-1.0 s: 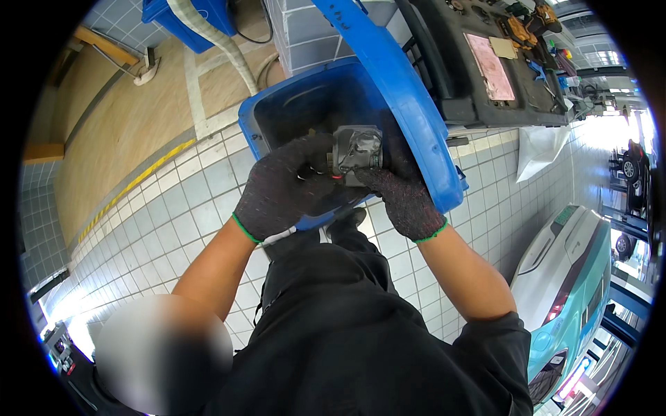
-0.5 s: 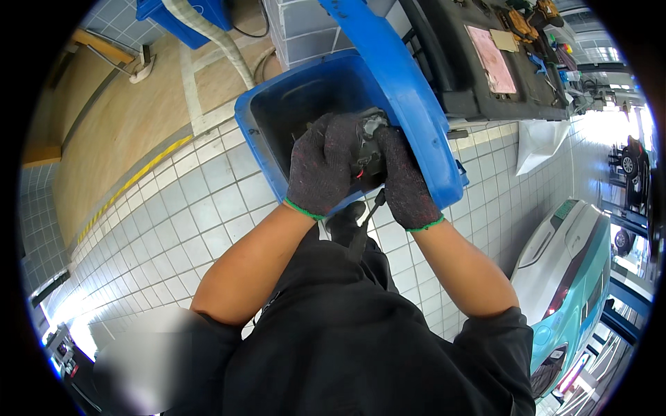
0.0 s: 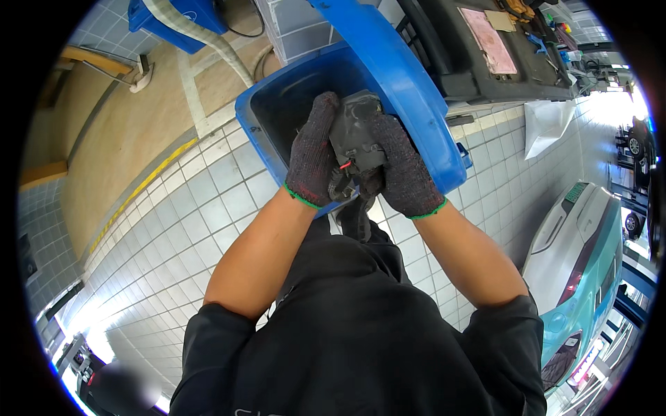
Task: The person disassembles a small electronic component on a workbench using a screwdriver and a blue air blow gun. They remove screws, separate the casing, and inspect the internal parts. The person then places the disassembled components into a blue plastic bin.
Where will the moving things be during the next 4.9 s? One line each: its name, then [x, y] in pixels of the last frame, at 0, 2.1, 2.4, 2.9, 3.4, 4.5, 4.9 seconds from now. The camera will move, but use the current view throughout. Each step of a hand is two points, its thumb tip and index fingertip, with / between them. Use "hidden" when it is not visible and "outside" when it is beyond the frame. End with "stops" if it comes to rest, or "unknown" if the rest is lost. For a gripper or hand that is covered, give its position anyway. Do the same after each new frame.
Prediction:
black electronic component with wires: [357, 135] [315, 128] [319, 131] [323, 130] [326, 134] [329, 148] [333, 151]
blue plastic bin lid: [404, 81] [412, 91] [410, 99] [402, 100] [398, 93] [421, 99] [416, 95]
left hand: [363, 141]/[358, 106] [276, 79]/[300, 87] [279, 92]/[298, 91] [312, 153]/[321, 143] [349, 160]/[343, 159] [344, 195]/[348, 165] [325, 191]/[326, 167]
right hand: [369, 123]/[359, 114] [329, 167]/[336, 135] [344, 165]/[340, 130] [347, 161]/[349, 129] [355, 183]/[352, 154] [354, 197]/[354, 174] [351, 201]/[363, 186]

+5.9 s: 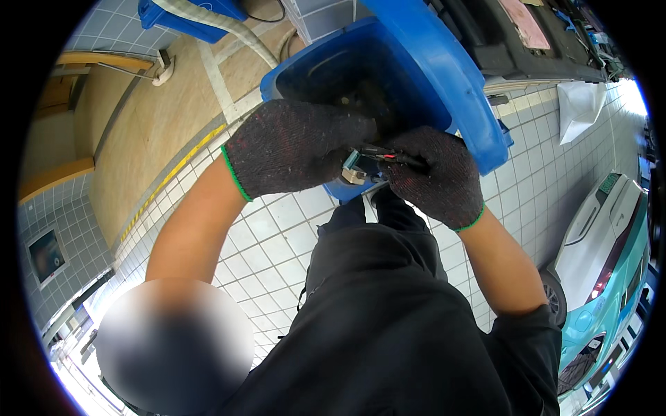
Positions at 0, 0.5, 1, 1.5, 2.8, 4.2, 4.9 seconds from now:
blue plastic bin lid: [451, 64] [454, 64] [455, 76] [456, 79] [371, 104] hidden hidden
left hand: [333, 160]/[367, 129] [352, 162]/[361, 141] [339, 162]/[359, 141] [346, 164]/[357, 134] [239, 151]/[243, 143] [557, 133]/[550, 131] [559, 143]/[551, 131]
right hand: [389, 172]/[392, 151] [388, 167]/[388, 144] [379, 164]/[378, 143] [378, 152]/[375, 133] [438, 216]/[444, 205] [539, 257]/[532, 259] [532, 269]/[530, 272]

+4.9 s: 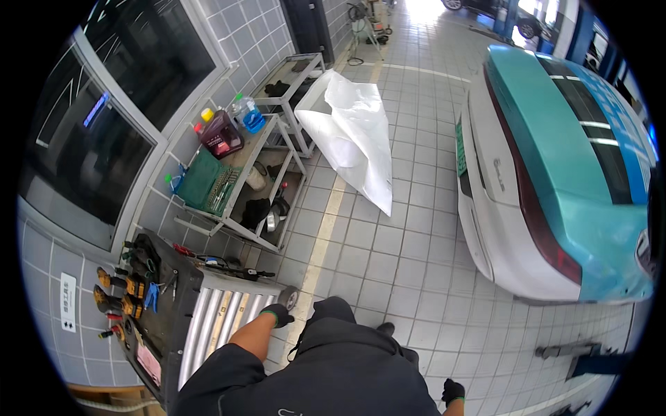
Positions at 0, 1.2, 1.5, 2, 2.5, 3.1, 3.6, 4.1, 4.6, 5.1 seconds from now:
left hand: [294, 323]/[284, 320] [345, 174]/[348, 175] [358, 167]/[362, 169] [377, 75]/[377, 77] [402, 67]/[401, 70] [432, 35]/[432, 37] [458, 42]/[457, 44] [480, 42]/[480, 43] [523, 58]/[523, 59] [545, 69]/[544, 71]
right hand: [445, 385]/[446, 389] [458, 179]/[461, 180] [453, 108]/[455, 114] [467, 94]/[469, 100] [476, 65]/[478, 72] [477, 75]/[477, 80] [512, 55]/[513, 61] [505, 73]/[504, 76] [550, 87]/[550, 90] [548, 89]/[547, 91]

